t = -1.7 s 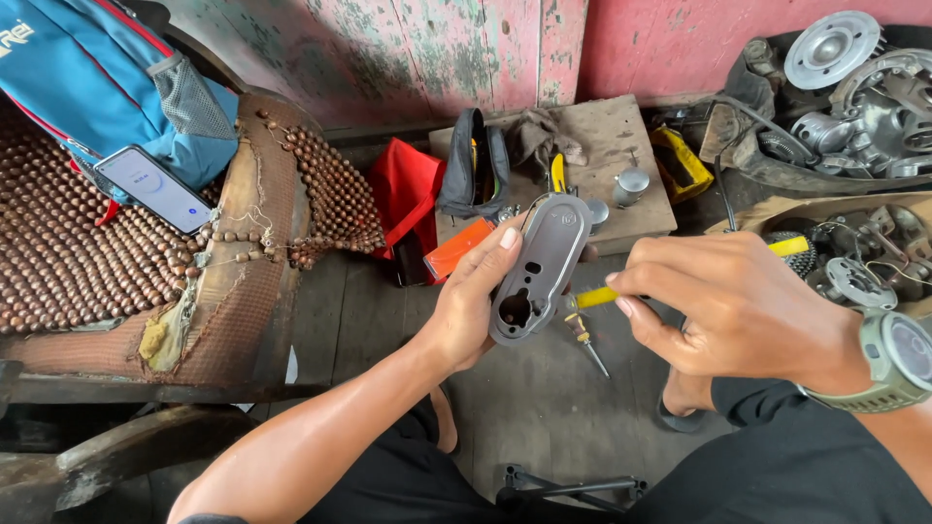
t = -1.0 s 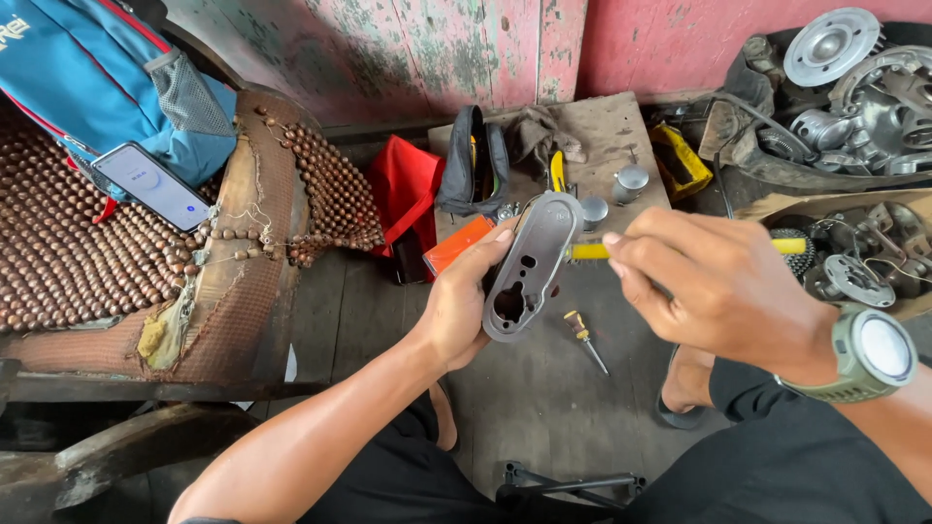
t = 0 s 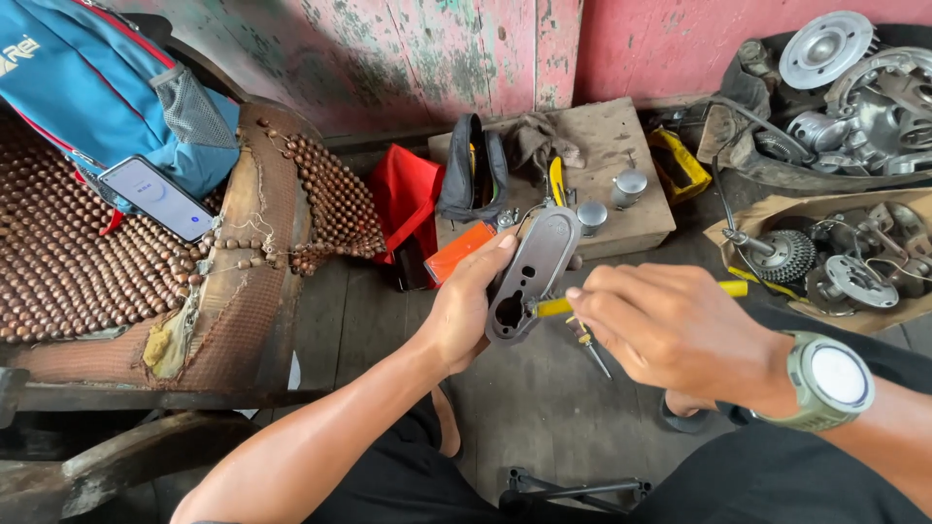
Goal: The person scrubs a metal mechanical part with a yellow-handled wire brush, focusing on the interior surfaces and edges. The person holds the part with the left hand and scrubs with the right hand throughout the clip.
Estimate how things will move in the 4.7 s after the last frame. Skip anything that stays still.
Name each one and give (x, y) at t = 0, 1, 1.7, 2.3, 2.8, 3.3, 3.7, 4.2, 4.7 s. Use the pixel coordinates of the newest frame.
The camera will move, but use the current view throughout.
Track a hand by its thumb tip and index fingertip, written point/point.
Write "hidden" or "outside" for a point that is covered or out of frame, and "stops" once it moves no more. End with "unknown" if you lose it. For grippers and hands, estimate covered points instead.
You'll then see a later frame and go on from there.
oval grey metal part with holes: (534, 275) (533, 275) (543, 283) (557, 312) (550, 305) (549, 299) stops
yellow-handled wire brush: (561, 306) (595, 251) (566, 311) (593, 278) (585, 299) (574, 327) (579, 312) (569, 326) (580, 309)
left hand: (513, 236)/(562, 236) (514, 237)/(554, 249) (522, 247)/(563, 239) (534, 274)/(579, 264) (527, 268)/(566, 258) (526, 263)/(560, 249) stops
right hand: (582, 313)/(589, 308) (608, 255)/(628, 265) (596, 308)/(584, 306) (626, 273)/(616, 279) (612, 296)/(605, 301) (597, 324)/(591, 327) (598, 320)/(592, 319) (585, 325)/(596, 331) (597, 314)/(610, 318)

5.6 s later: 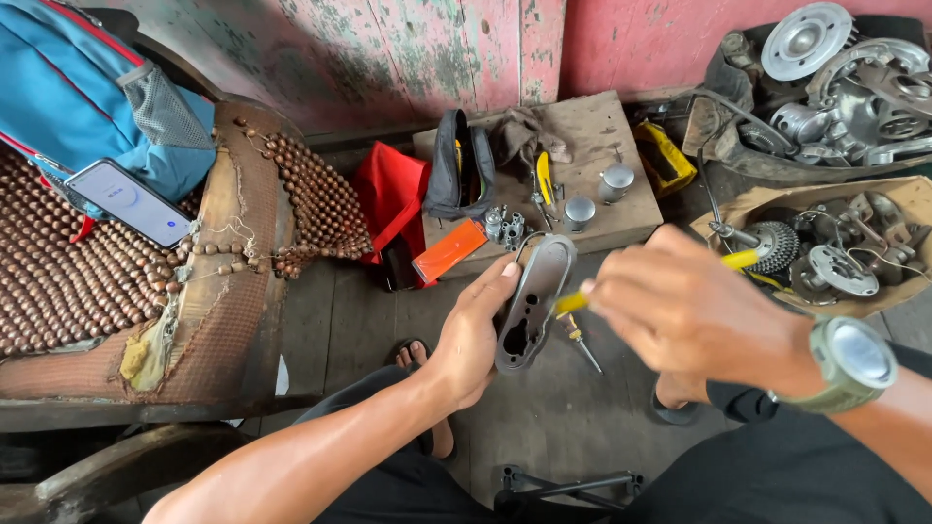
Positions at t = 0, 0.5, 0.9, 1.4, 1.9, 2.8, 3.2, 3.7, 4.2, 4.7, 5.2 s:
oval grey metal part with holes: (536, 301) (536, 308) (536, 307) (534, 308) (534, 308) (544, 314) (545, 317) (547, 320) (538, 313) (533, 306) (541, 316)
yellow-handled wire brush: (577, 301) (593, 270) (584, 291) (594, 268) (593, 267) (594, 251) (592, 254) (584, 267) (586, 266) (598, 252) (598, 256)
left hand: (514, 265)/(550, 257) (518, 269)/(558, 260) (516, 267)/(554, 256) (516, 267)/(561, 264) (518, 268)/(558, 277) (526, 274)/(567, 275) (529, 275)/(568, 270) (533, 278)/(570, 289) (521, 269)/(566, 268) (515, 263)/(560, 255) (525, 273)/(567, 267)
right hand: (594, 307)/(601, 306) (610, 277)/(625, 284) (601, 299)/(608, 296) (613, 277)/(623, 277) (611, 275)/(623, 278) (611, 265)/(626, 275) (607, 267)/(622, 276) (601, 280)/(615, 281) (603, 278)/(625, 286) (616, 266)/(629, 270) (618, 269)/(627, 274)

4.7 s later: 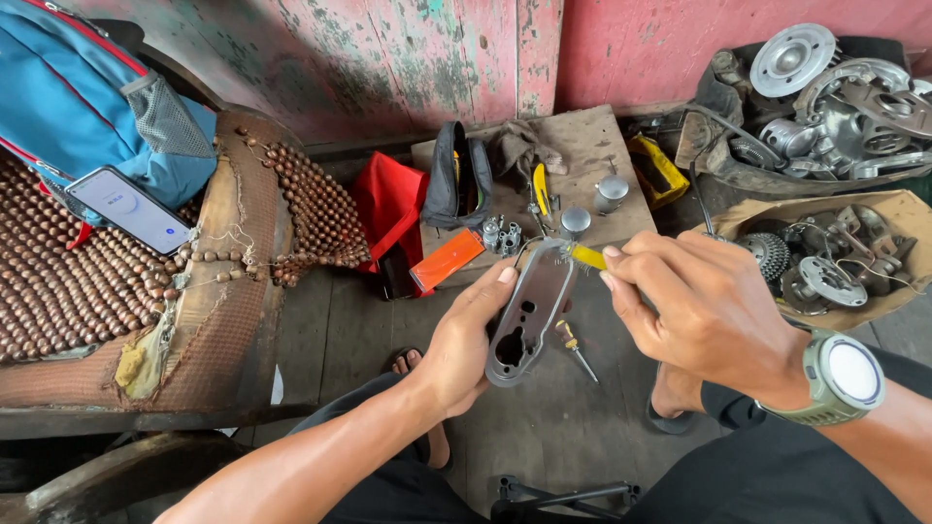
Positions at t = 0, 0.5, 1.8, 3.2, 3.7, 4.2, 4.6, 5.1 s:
oval grey metal part with holes: (530, 311) (538, 321) (541, 330) (546, 331) (554, 335) (553, 330) stops
yellow-handled wire brush: (593, 259) (593, 263) (590, 273) (595, 268) (581, 294) (579, 304) (575, 302) (586, 279)
left hand: (512, 269)/(556, 262) (522, 279)/(563, 274) (525, 287)/(568, 282) (531, 289)/(570, 292) (538, 306)/(581, 295) (540, 300)/(577, 289) stops
right hand: (610, 273)/(622, 276) (612, 276)/(621, 280) (607, 286)/(622, 289) (614, 276)/(622, 278) (623, 280)/(608, 297) (635, 285)/(597, 294) (630, 286)/(595, 292) (640, 266)/(610, 271)

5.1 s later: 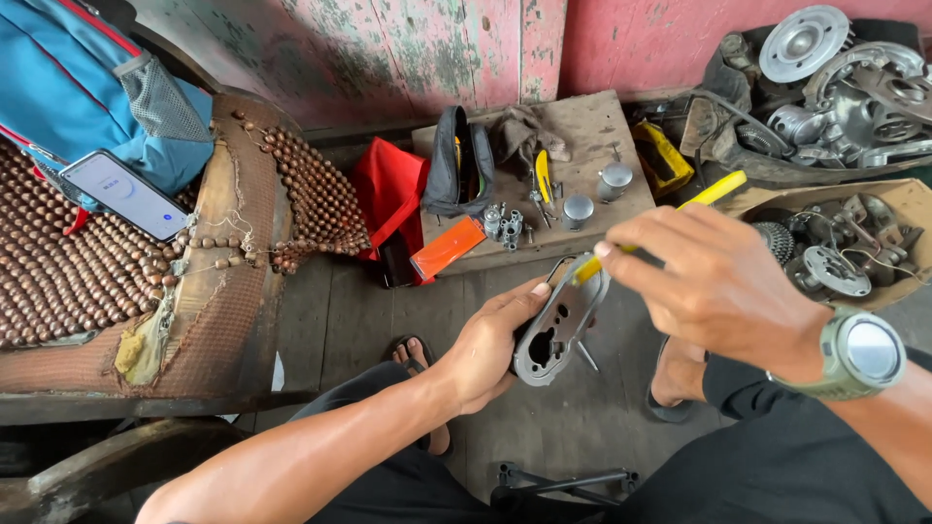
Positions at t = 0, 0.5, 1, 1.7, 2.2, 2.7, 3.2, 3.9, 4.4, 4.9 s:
oval grey metal part with holes: (561, 317) (558, 314) (557, 316) (560, 314) (561, 312) (558, 299) stops
yellow-handled wire brush: (591, 268) (593, 262) (578, 281) (579, 280) (582, 278) (562, 308) (548, 336) (547, 338) (546, 346) (545, 350)
left hand: (543, 285)/(587, 283) (538, 280)/(584, 286) (539, 285)/(582, 284) (541, 281)/(585, 280) (543, 280)/(587, 286) (549, 271)/(583, 283) (552, 269)/(565, 295) (552, 271)/(558, 297) (552, 271)/(565, 297) (547, 267)/(574, 287)
right hand: (648, 256)/(617, 260) (635, 248)/(617, 253) (631, 271)/(601, 275) (640, 273)/(600, 269) (631, 263)/(610, 272) (636, 308)/(583, 298) (596, 329)/(566, 320) (595, 338)/(566, 321) (572, 339)/(568, 329) (571, 342)/(566, 335)

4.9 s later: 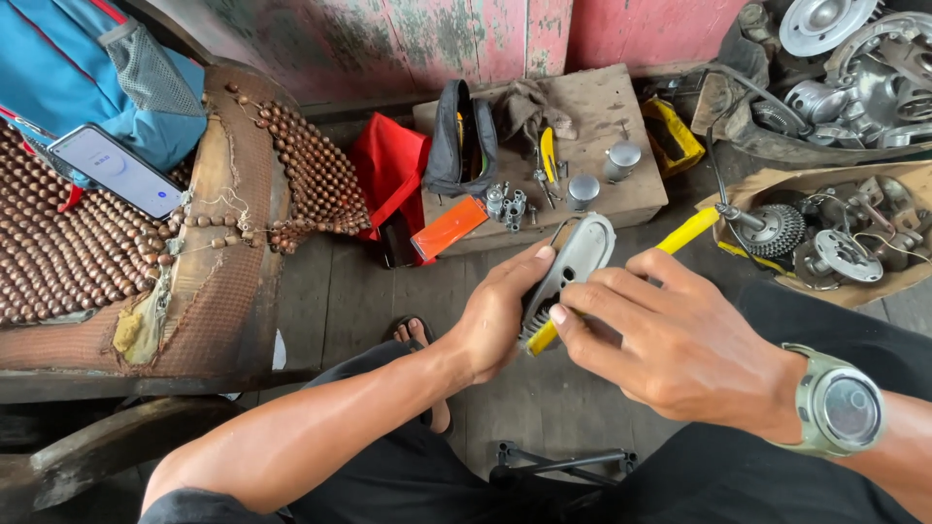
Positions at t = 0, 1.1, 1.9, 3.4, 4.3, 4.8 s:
oval grey metal part with holes: (566, 277) (552, 268) (549, 269) (549, 275) (548, 278) (553, 282)
yellow-handled wire brush: (546, 335) (556, 331) (581, 299) (573, 313) (576, 309) (597, 275)
left hand: (550, 248)/(579, 269) (527, 234)/(571, 230) (524, 236)/(566, 216) (527, 241)/(571, 233) (527, 244)/(568, 231) (535, 249)/(571, 236)
right hand: (574, 328)/(569, 320) (608, 325)/(581, 321) (644, 344)/(600, 282) (627, 310)/(595, 301) (635, 301)/(595, 293) (653, 267)/(619, 264)

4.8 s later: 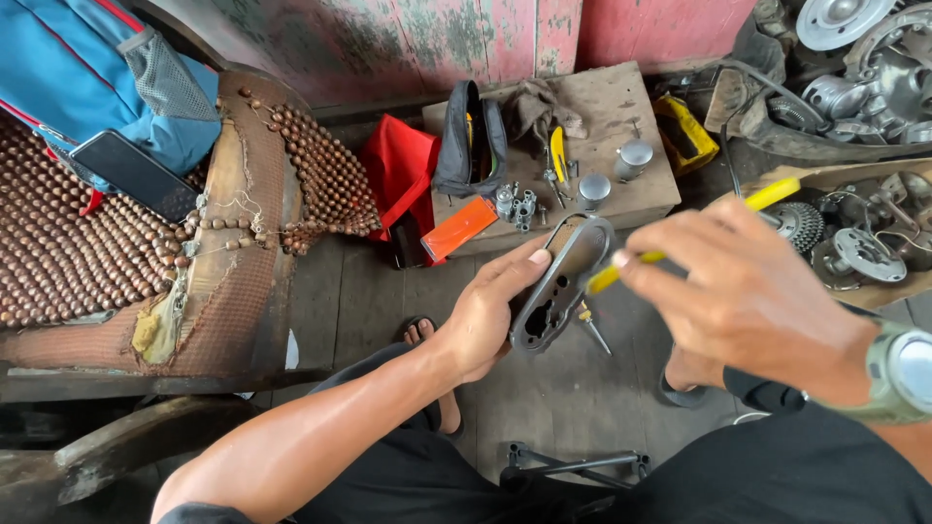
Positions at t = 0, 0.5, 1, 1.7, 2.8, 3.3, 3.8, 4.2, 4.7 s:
oval grey metal part with holes: (562, 284) (563, 287) (566, 289) (568, 294) (568, 293) (567, 294) (566, 295) (569, 304) (572, 307)
yellow-handled wire brush: (607, 277) (614, 262) (591, 301) (614, 264) (589, 305) (603, 285) (613, 267) (615, 270) (611, 281)
left hand: (544, 251)/(581, 237) (549, 256)/(585, 235) (549, 257)/(584, 239) (560, 251)/(597, 275) (556, 256)/(588, 278) (556, 256)/(597, 277) (552, 254)/(596, 260) (557, 264)/(601, 277) (563, 266)/(607, 272)
right hand: (664, 269)/(629, 266) (660, 259)/(637, 253) (645, 301)/(611, 288) (662, 262)/(639, 254) (663, 313)/(609, 287) (650, 276)/(628, 269) (674, 265)/(639, 255) (672, 270)/(640, 256) (662, 283)/(634, 267)

